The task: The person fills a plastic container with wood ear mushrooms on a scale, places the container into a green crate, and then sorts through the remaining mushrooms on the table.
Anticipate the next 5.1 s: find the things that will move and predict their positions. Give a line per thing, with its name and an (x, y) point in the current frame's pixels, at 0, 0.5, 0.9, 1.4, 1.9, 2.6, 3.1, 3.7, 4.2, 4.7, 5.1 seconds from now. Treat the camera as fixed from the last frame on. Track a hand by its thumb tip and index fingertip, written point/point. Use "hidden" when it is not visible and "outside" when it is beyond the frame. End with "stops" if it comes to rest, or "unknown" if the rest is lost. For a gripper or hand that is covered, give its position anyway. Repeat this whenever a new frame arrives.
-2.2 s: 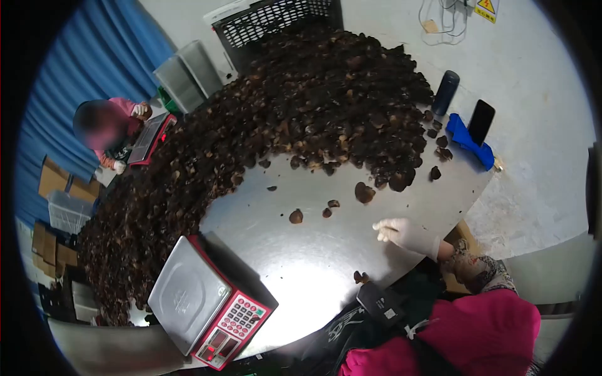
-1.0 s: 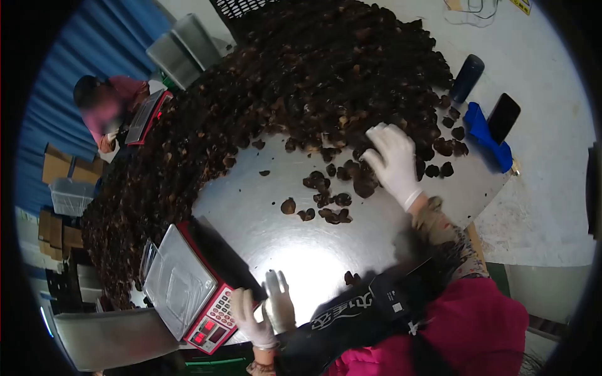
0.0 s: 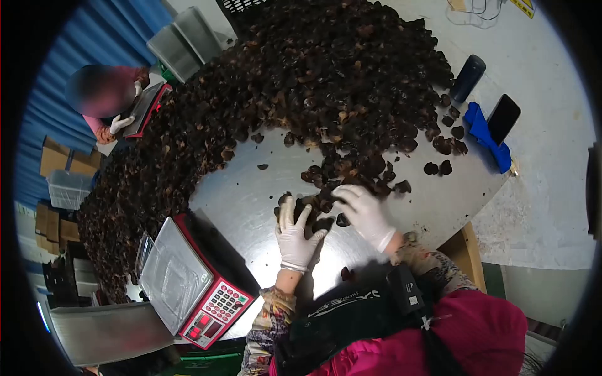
large handful of wood ear mushrooms: hidden hidden hidden hidden (308, 227) (305, 235) (304, 235) (301, 242) (288, 242) (293, 245) (301, 240)
left hand: (320, 233)/(305, 210) (292, 260)/(285, 257) (298, 267)/(266, 247) (295, 260)/(266, 241) (303, 276)/(274, 256) (276, 249)/(274, 238) (261, 249)/(263, 245) (259, 254)/(244, 246) (265, 244)/(256, 228) (265, 249)/(258, 242) (225, 220)/(210, 215)
right hand: (340, 205)/(338, 190) (304, 226)/(296, 216) (317, 198)/(315, 185) (286, 221)/(283, 215) (360, 213)/(360, 197) (324, 239)/(321, 217) (326, 197)/(324, 181) (307, 228)/(303, 216) (294, 245)/(287, 227) (294, 228)/(287, 220) (281, 192)/(272, 186)

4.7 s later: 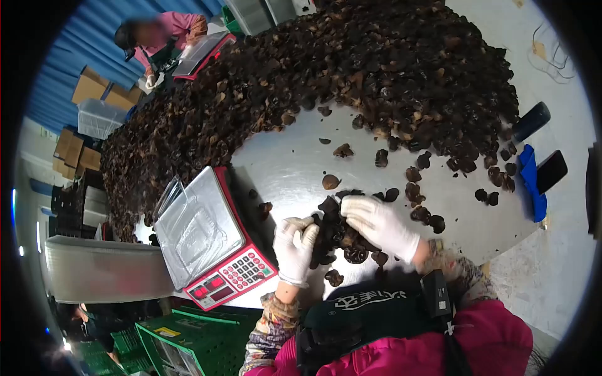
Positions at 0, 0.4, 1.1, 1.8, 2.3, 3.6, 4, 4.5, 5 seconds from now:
large handful of wood ear mushrooms: (339, 230) (348, 228) (337, 225) (344, 230) (331, 234) (194, 240) (204, 231) stops
left hand: (312, 227)/(306, 218) (269, 185)/(254, 176) (316, 234)/(304, 215) (331, 293)/(301, 257) (340, 269)/(304, 230) (193, 251)/(175, 237) (201, 257)/(164, 235) (197, 264)/(190, 258) (330, 257)/(333, 245)
right hand: (351, 213)/(345, 204) (343, 173)/(334, 164) (352, 219)/(346, 201) (396, 269)/(395, 234) (353, 259)/(336, 226) (197, 245)/(175, 233) (207, 230)/(187, 211) (294, 243)/(287, 235) (279, 217)/(271, 204)

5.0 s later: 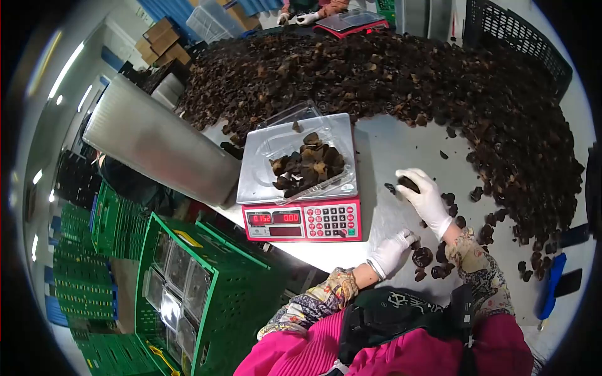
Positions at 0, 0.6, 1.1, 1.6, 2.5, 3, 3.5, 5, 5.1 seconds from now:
left hand: (408, 248)/(417, 239) (387, 252)/(389, 241) (407, 263)/(412, 245) (248, 151)/(246, 145) (274, 187)/(260, 175) (263, 176)/(259, 168) (269, 162)/(261, 149) (279, 158)/(277, 156) (270, 149)/(264, 152)
right hand: (401, 189)/(400, 175) (303, 167)/(297, 149) (409, 199)/(406, 196) (407, 267)/(400, 255) (347, 153)/(349, 149) (355, 164)/(350, 164) (366, 168)/(358, 164) (362, 183)/(358, 177) (364, 185)/(360, 179)

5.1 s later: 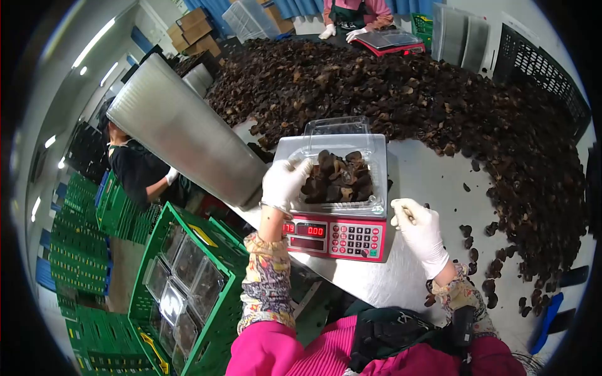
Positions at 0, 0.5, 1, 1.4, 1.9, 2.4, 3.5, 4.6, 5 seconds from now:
clear plastic clamshell container: (339, 169) (339, 169) (345, 181) (302, 178) hidden hidden hidden hidden hidden
large handful of wood ear mushrooms: (338, 179) (338, 179) (344, 180) (298, 182) hidden hidden hidden hidden hidden
left hand: (307, 160)/(299, 161) (266, 129)/(293, 132) (310, 202)/(311, 196) (253, 222)/(252, 204) unknown
right hand: (397, 210)/(394, 204) (395, 168)/(376, 185) (383, 193)/(379, 186) (356, 202)/(354, 181) unknown

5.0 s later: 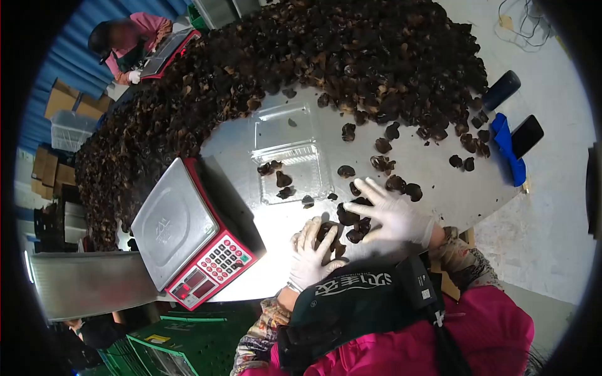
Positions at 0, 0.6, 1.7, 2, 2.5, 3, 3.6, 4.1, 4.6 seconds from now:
small handful of wood ear mushrooms: (342, 229) (284, 186) (306, 153) stops
left hand: (344, 264)/(334, 227) (299, 198)/(272, 172) (346, 215)/(348, 204) (347, 195)/(348, 188) (279, 183)/(267, 167) (262, 197)/(247, 186) (270, 196)/(249, 184) (294, 207)/(284, 200) (325, 203)/(326, 194)
right hand: (368, 237)/(350, 207) (324, 193)/(318, 176) (408, 163)/(405, 161) (405, 179)/(405, 176) (415, 199)/(414, 195) (336, 165)/(330, 151) (353, 138)/(348, 133) (364, 137)/(357, 126) (364, 137)/(358, 126)

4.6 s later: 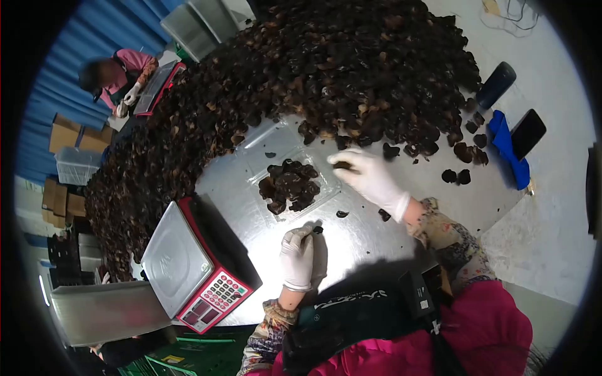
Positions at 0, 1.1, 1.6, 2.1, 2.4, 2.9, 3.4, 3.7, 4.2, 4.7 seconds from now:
left hand: (309, 237)/(309, 229) (286, 194)/(278, 182) (345, 240)/(334, 212) (441, 268)/(451, 256) (391, 238)/(395, 224) (369, 229)/(344, 199) (370, 221)/(366, 200) (359, 239)/(357, 231) (340, 228)/(337, 225) (355, 206)/(359, 189)
right hand: (338, 173)/(331, 161) (294, 173)/(288, 157) (398, 221)/(393, 214) (383, 161)/(375, 155) (336, 124)/(337, 109) (378, 219)/(362, 209) (381, 139)/(380, 123) (426, 149)/(429, 131) (387, 171)/(384, 167) (398, 203)/(391, 195)

